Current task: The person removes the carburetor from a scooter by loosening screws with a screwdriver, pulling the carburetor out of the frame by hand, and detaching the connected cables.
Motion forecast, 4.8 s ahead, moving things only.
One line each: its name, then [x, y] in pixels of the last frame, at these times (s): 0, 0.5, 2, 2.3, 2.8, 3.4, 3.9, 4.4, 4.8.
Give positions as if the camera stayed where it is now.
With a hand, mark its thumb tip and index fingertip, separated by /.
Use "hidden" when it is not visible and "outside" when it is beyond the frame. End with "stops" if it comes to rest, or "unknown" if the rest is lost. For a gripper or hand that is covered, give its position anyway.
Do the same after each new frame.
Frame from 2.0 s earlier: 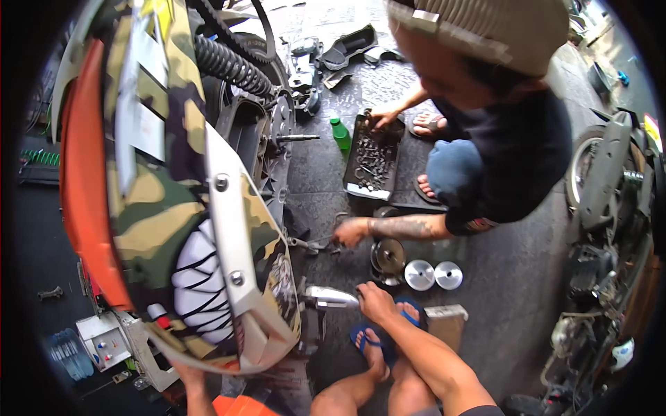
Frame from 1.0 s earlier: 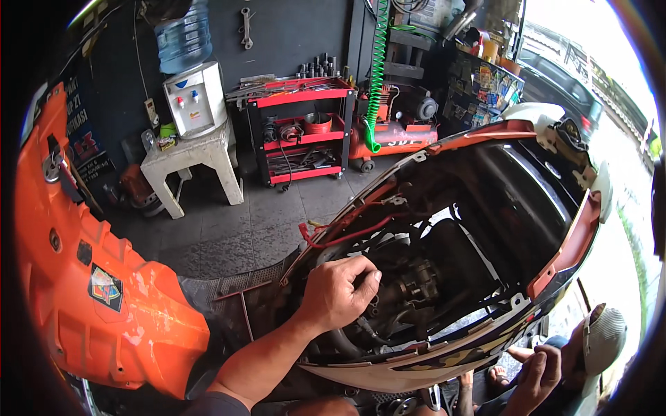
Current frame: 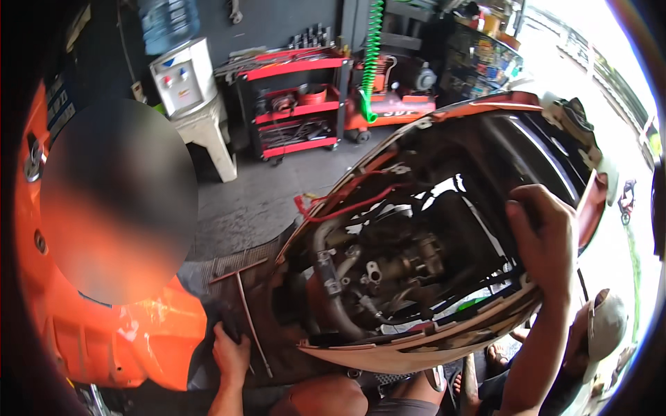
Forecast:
red and black screwdriver: [228, 327] [384, 255] [480, 207] [480, 205] [475, 208] [486, 208] [481, 210] hidden hidden
left hand: [243, 339]/[223, 324] [409, 269]/[395, 207] [475, 241]/[484, 231] [478, 236]/[479, 218] [477, 239]/[472, 214] [493, 237]/[487, 213] [487, 238]/[486, 216] [457, 253]/[438, 239] [462, 260]/[438, 245]
right hand: [514, 205]/[520, 196] [468, 249]/[484, 171] [491, 225]/[504, 219] [484, 209]/[501, 202] [484, 197]/[506, 197] [491, 211]/[503, 196] [495, 204]/[513, 196] [492, 207]/[509, 200] [485, 212]/[506, 199]

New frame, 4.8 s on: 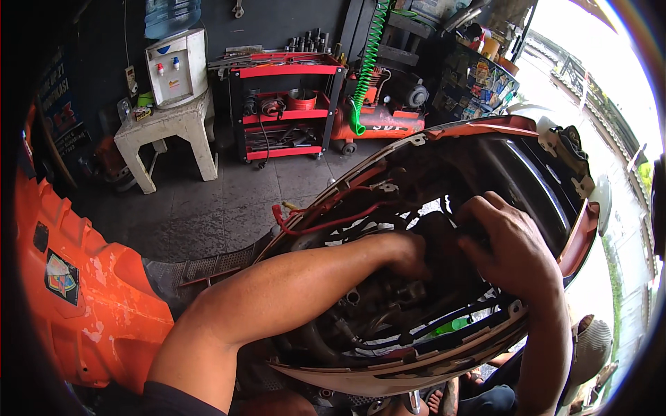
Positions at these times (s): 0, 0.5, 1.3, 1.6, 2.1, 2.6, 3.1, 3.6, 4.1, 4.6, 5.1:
left hand: [429, 281]/[405, 265] [431, 280]/[407, 266] [427, 280]/[407, 264] [414, 277]/[414, 259] [415, 277]/[414, 258] [414, 270]/[421, 258] [416, 266]/[423, 244] [417, 276]/[416, 260] [419, 278]/[415, 263] stops
right hand: [456, 236]/[479, 222] [461, 233]/[481, 226] [455, 227]/[479, 222] [447, 234]/[464, 218] [446, 235]/[463, 224] [440, 230]/[453, 213] [439, 228]/[452, 215] [456, 242]/[468, 225] [454, 227]/[470, 217] [457, 236]/[475, 224] [459, 234]/[473, 222]

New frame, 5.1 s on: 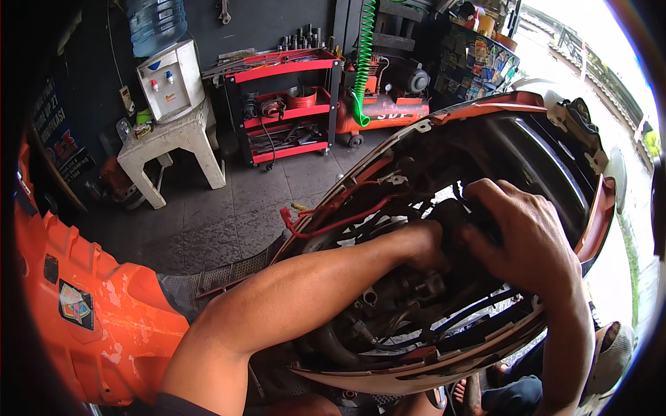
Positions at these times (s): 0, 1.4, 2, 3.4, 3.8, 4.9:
left hand: [439, 271]/[427, 255] [438, 270]/[430, 255] [435, 269]/[430, 253] [442, 268]/[429, 257] [446, 274]/[431, 264] [454, 252]/[449, 236]
right hand: [472, 224]/[486, 209] [479, 233]/[489, 210] [470, 229]/[489, 212] [493, 212]/[501, 189] unknown

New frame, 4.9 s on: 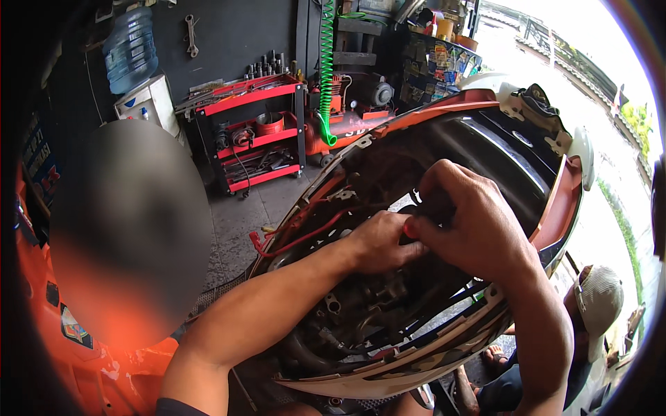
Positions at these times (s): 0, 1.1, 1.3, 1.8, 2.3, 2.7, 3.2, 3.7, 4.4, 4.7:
red and black screwdriver: [412, 229] [214, 374] [211, 367] [207, 372] [201, 378] stops
left hand: [418, 257]/[413, 242] [230, 388]/[211, 374] [230, 377]/[210, 361] [229, 361]/[245, 374] unknown
right hand: [428, 224]/[434, 194] [411, 214]/[426, 207] [413, 224]/[423, 214] [433, 230]/[429, 221] [552, 307]/[567, 289] [477, 339]/[485, 324] [474, 346]/[483, 330] [470, 335]/[480, 316] [445, 337]/[454, 314] [458, 342]/[469, 315]

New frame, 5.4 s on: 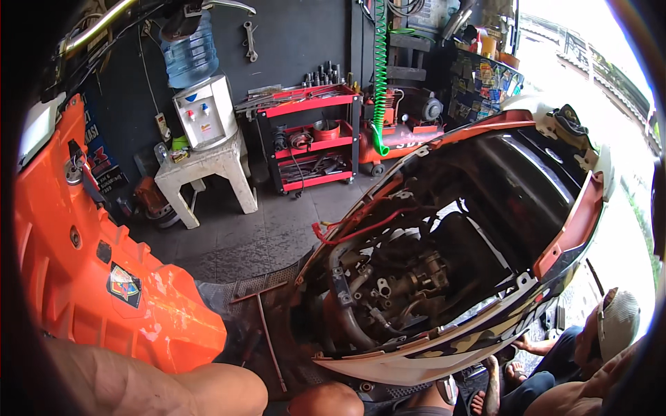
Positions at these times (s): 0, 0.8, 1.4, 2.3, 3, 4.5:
left hand: [228, 332]/[226, 322] [399, 260]/[403, 248] [395, 256]/[397, 246] [368, 251]/[367, 250] [369, 247]/[367, 244] [372, 248]/[373, 251]
right hand: [515, 330]/[528, 301] [545, 147]/[554, 122] [537, 156]/[541, 149] [519, 151]/[524, 152] [518, 166]/[519, 156] [515, 168]/[518, 152]

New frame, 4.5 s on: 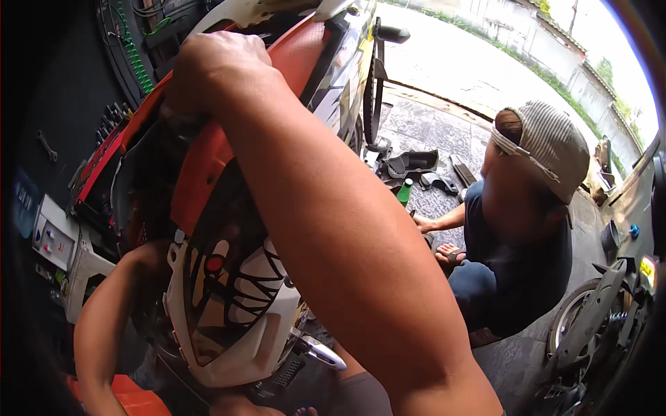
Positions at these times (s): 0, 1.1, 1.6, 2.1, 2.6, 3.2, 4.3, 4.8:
left hand: [180, 265]/[188, 264] [204, 261]/[209, 257] [194, 281]/[189, 258] [196, 310]/[196, 291] [201, 318]/[207, 306] [205, 314]/[209, 306] [205, 311]/[207, 290] [201, 314]/[201, 310]
right hand: [185, 107]/[195, 83] [212, 82]/[231, 67] [221, 78]/[236, 66] [222, 72]/[236, 62] [224, 70]/[240, 59] [220, 72]/[236, 62] [222, 70]/[239, 61] [217, 71]/[234, 63]

